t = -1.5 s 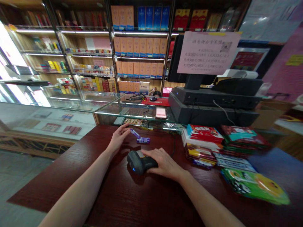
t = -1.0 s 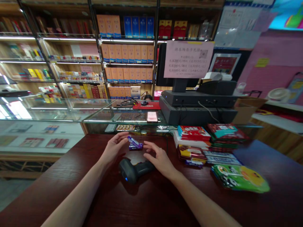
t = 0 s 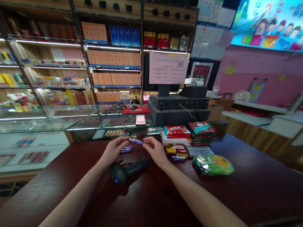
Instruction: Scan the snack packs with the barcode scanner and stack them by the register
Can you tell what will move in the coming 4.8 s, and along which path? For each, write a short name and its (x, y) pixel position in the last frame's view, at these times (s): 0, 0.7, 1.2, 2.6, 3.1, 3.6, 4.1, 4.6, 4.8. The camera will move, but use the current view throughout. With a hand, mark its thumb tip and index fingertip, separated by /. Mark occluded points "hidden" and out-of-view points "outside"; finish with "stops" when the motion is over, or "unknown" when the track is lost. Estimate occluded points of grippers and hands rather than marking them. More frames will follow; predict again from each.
purple candy stick pack: (136, 141) (171, 146) (182, 158) (182, 162) stops
left hand: (130, 142)/(130, 139) (164, 154)/(161, 143) (174, 165)/(173, 153) (173, 170)/(173, 156) (168, 164)/(170, 152) (155, 154)/(158, 145) (130, 146)/(133, 141) (119, 147)/(121, 146) (118, 148)/(120, 149)
right hand: (144, 145)/(143, 141) (177, 147)/(174, 146) (188, 155)/(186, 155) (189, 160)/(188, 158) (193, 156)/(187, 155) (178, 153)/(172, 150) (159, 151)/(153, 150) (141, 148)/(138, 148) (138, 148)/(135, 147)

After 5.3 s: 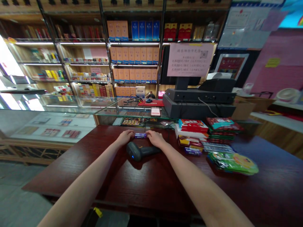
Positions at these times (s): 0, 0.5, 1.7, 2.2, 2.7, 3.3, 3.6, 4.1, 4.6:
black barcode scanner: (140, 151) (140, 151) (140, 151) (140, 151) (140, 151) (138, 153) (140, 153) (147, 153) (147, 152)
purple candy stick pack: (140, 135) (142, 133) (153, 133) (150, 135) (141, 134) (133, 133) (132, 133) stops
left hand: (133, 134)/(134, 133) (135, 132)/(136, 129) (147, 133)/(146, 129) (144, 134)/(144, 131) (133, 134)/(135, 132) (126, 135)/(127, 133) (125, 135)/(126, 133) stops
right hand: (149, 135)/(145, 133) (150, 134)/(146, 132) (160, 136)/(157, 131) (157, 138)/(154, 131) (153, 146)/(149, 136) (146, 157)/(141, 145) (148, 156)/(143, 146) (153, 155)/(149, 145) (153, 154)/(148, 144)

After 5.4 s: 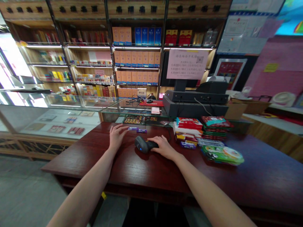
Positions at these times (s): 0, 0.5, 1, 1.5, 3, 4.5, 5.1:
purple candy stick pack: (133, 129) (136, 128) (146, 126) (160, 126) (189, 145) stops
left hand: (127, 129)/(128, 127) (129, 129)/(130, 127) (139, 127)/(140, 125) (154, 126)/(154, 124) (181, 143)/(181, 144) (178, 144)/(179, 142) (166, 133)/(167, 131)
right hand: (152, 149)/(147, 141) (149, 148)/(146, 137) (153, 136)/(152, 126) (168, 133)/(166, 123) (197, 147)/(193, 144) (200, 147)/(195, 140) (184, 141)/(179, 135)

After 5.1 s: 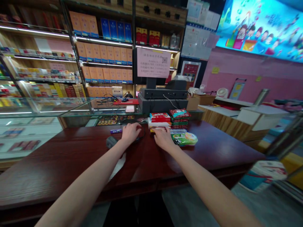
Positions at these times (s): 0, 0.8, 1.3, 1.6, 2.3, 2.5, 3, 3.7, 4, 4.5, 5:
left hand: (140, 129)/(141, 128) (109, 124)/(111, 129) (105, 128)/(111, 131) (107, 132)/(111, 130) (108, 129)/(113, 130) (107, 127)/(112, 129) (111, 130)/(111, 129) (110, 132)/(110, 129) (110, 132)/(111, 127) (107, 131)/(109, 127) (106, 130)/(108, 127)
right hand: (156, 134)/(152, 130) (129, 130)/(129, 128) (121, 129)/(122, 129) (120, 130)/(120, 130) (121, 128)/(120, 129) (121, 128)/(121, 127) (122, 131)/(121, 125) (123, 134)/(121, 127) (123, 134)/(121, 127) (127, 140)/(124, 132) (126, 149)/(121, 138)

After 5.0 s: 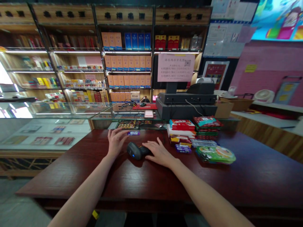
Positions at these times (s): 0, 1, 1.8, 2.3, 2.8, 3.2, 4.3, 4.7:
purple candy stick pack: (133, 133) (131, 132) (129, 133) (130, 133) (132, 133) (134, 133) (143, 127) (156, 124)
right hand: (146, 157)/(141, 145) (147, 153)/(142, 143) (148, 153)/(144, 144) (147, 156)/(142, 146) (146, 157)/(141, 146) (146, 149)/(142, 140) (150, 137)/(148, 127) (163, 134)/(161, 123)

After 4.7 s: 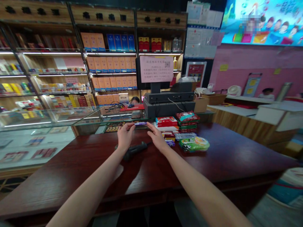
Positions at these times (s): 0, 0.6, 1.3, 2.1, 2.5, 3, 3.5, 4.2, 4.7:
purple candy stick pack: (141, 124) (162, 127) (168, 140) stops
left hand: (135, 126)/(136, 124) (154, 134)/(157, 126) (161, 144)/(161, 142) (160, 145)/(162, 142) (160, 144)/(161, 142) (159, 143)/(160, 139) (149, 137)/(152, 132) (130, 133)/(133, 130) (119, 132)/(122, 134)
right hand: (148, 132)/(146, 122) (168, 131)/(164, 123) (172, 136)/(172, 141) (172, 136)/(173, 140) (172, 136)/(173, 140) (172, 136)/(171, 140) (166, 136)/(162, 135) (155, 138)/(150, 136) (146, 141)/(141, 139)

